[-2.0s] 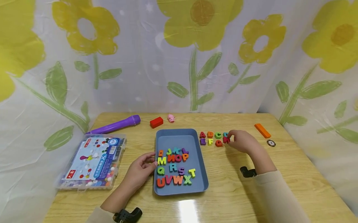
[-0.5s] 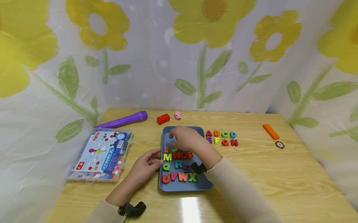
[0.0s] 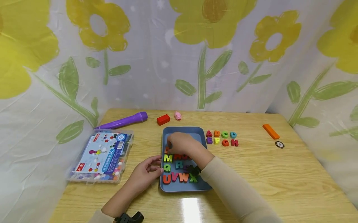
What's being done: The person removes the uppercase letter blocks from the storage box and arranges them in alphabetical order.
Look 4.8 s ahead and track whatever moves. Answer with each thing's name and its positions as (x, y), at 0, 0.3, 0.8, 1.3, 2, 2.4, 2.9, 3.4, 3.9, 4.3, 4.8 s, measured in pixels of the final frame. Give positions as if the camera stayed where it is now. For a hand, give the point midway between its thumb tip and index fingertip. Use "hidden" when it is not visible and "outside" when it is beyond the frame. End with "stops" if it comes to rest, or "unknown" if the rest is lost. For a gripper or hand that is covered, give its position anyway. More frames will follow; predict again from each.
orange letter I block: (167, 150) (166, 149) (177, 137) (191, 142) (210, 148) stops
green letter J block: (175, 149) (175, 149) (175, 149) (175, 149) (175, 149) (175, 149) (175, 149) (175, 147) (173, 148) (172, 146) (197, 135)
right hand: (165, 150) (163, 151) (172, 140) (209, 144) (206, 149) (201, 139) (172, 144) (170, 147) (168, 147) (167, 149) (191, 139)

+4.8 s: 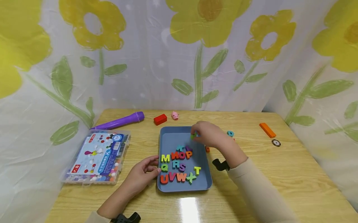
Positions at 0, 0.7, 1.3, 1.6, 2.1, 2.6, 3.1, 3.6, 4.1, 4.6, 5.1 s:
green letter J block: (194, 134) (215, 147) stops
teal letter K block: (180, 149) (180, 149) (180, 149) (180, 149) (180, 145) (181, 144) (214, 135) (223, 148) stops
right hand: (188, 138) (208, 149) (196, 141) (178, 145) (176, 144) (179, 144) (211, 137) (220, 148) (220, 150) (197, 140) (187, 148)

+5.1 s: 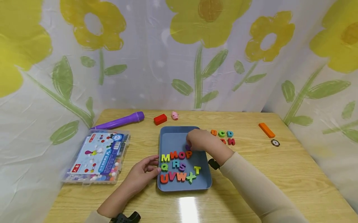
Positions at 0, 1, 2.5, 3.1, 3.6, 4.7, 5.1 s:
purple letter L block: (188, 147) (227, 139) (234, 150) stops
yellow letter M block: (165, 158) (165, 158) (165, 158) (165, 156) (186, 138) (211, 157) (211, 157)
right hand: (187, 147) (223, 142) (165, 151) (165, 156) (185, 139) (207, 156) (194, 143)

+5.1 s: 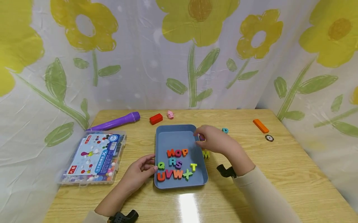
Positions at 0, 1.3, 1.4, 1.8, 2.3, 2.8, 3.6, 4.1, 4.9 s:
red-orange letter N block: (171, 153) (168, 153) (168, 153) (168, 152) (168, 153) (189, 139) (216, 155) stops
right hand: (190, 141) (165, 154) (164, 154) (166, 153) (164, 153) (186, 141) (211, 155) (205, 147) (175, 152)

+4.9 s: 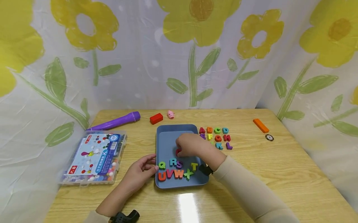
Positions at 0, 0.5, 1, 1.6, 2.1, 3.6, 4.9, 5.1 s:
red letter O block: (178, 151) (195, 138) (226, 150) (225, 155) hidden (224, 156) stops
orange letter P block: (185, 152) (185, 152) (185, 152) (185, 152) (185, 152) (211, 137) (231, 155) (231, 155)
right hand: (176, 152) (191, 140) (220, 151) (218, 153) (192, 141) (207, 139) (213, 142) (191, 139)

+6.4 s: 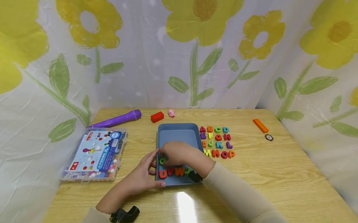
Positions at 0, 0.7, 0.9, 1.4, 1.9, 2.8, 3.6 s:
green letter Q block: (163, 161) (172, 144) (184, 137) (211, 157) (209, 161) hidden (209, 162)
teal letter R block: (177, 156) (177, 156) (177, 156) (177, 156) (177, 156) (175, 153) (197, 137)
left hand: (158, 163) (158, 158) (157, 158) (156, 156) (155, 156) (156, 160) (157, 159)
right hand: (160, 162) (168, 145) (180, 139) (207, 158) (204, 160) (171, 153) (195, 141)

